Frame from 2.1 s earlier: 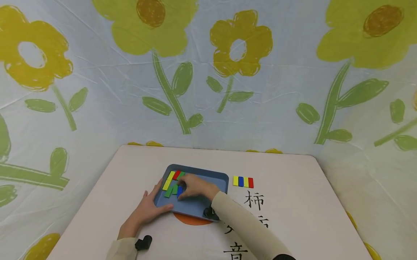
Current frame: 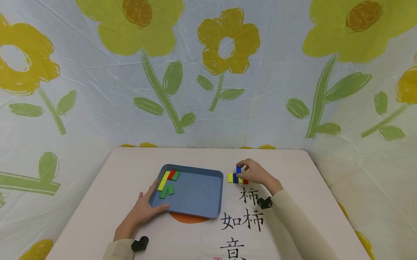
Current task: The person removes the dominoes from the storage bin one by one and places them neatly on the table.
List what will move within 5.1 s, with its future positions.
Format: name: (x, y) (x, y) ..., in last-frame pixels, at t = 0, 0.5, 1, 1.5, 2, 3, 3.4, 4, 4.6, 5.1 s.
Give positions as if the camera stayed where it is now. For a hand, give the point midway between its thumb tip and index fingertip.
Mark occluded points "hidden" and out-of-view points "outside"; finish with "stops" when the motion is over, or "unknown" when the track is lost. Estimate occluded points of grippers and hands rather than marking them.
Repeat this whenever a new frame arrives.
blue domino: (238, 170) (249, 177) stops
green domino: (171, 189) (171, 189) (171, 189) (171, 189) (171, 189) (171, 189) (171, 189) (171, 189) (170, 190) (190, 180)
right hand: (238, 172) (249, 178) (249, 181) (249, 181) (247, 173) (190, 173) (177, 181) (170, 187) (169, 191) (189, 181)

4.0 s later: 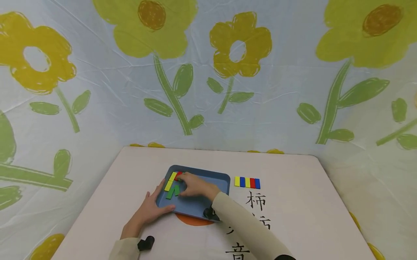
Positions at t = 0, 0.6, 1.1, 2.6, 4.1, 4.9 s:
green domino: (177, 190) (177, 191) (197, 182) (264, 179) (264, 183) (263, 184)
right hand: (177, 188) (176, 191) (196, 182) (266, 181) (264, 184) (240, 168)

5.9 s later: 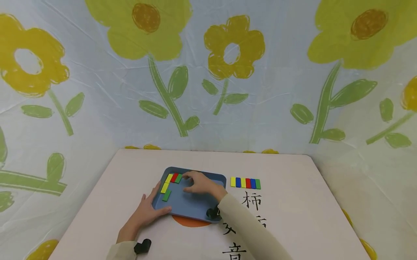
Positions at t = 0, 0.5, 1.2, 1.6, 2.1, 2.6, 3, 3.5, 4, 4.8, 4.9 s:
green domino: (179, 178) (179, 181) (187, 188) (187, 188) (189, 189) (195, 184) (211, 176) (243, 172) (262, 180) (263, 183) (263, 183)
right hand: (182, 185) (178, 189) (190, 187) (185, 190) (187, 192) (193, 186) (209, 178) (242, 174) (261, 181) (263, 186) (263, 186)

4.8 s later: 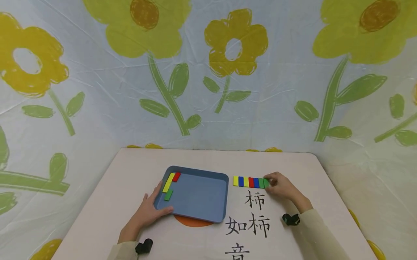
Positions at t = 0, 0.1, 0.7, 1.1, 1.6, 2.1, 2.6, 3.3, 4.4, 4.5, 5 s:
yellow domino: (167, 187) (167, 187) (167, 187) (167, 187) (167, 187) (167, 187) (167, 187) (165, 189) (186, 187) stops
right hand: (266, 186) (266, 186) (266, 184) (267, 185) (248, 168) (200, 175) (175, 185) (167, 194) (186, 188) stops

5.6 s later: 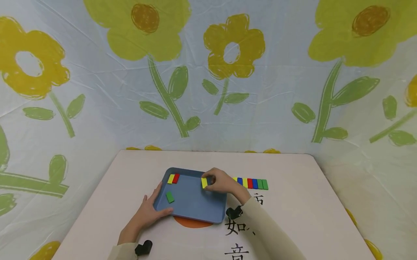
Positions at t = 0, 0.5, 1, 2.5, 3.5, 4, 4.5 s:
yellow domino: (205, 183) (235, 179) (258, 181) (270, 184) stops
right hand: (203, 185) (235, 181) (257, 183) (271, 187) (254, 173) (224, 170) (203, 174)

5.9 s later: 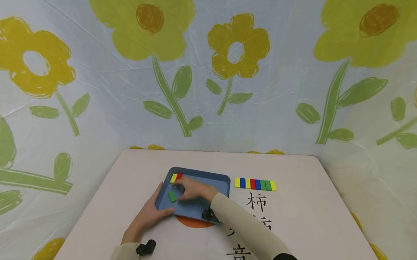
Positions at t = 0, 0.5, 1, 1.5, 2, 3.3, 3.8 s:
green domino: (172, 196) (172, 196) (172, 196) (181, 192) (202, 178) (258, 180) (273, 184)
right hand: (174, 195) (173, 195) (171, 197) (181, 192) (202, 180) (259, 182) (275, 186)

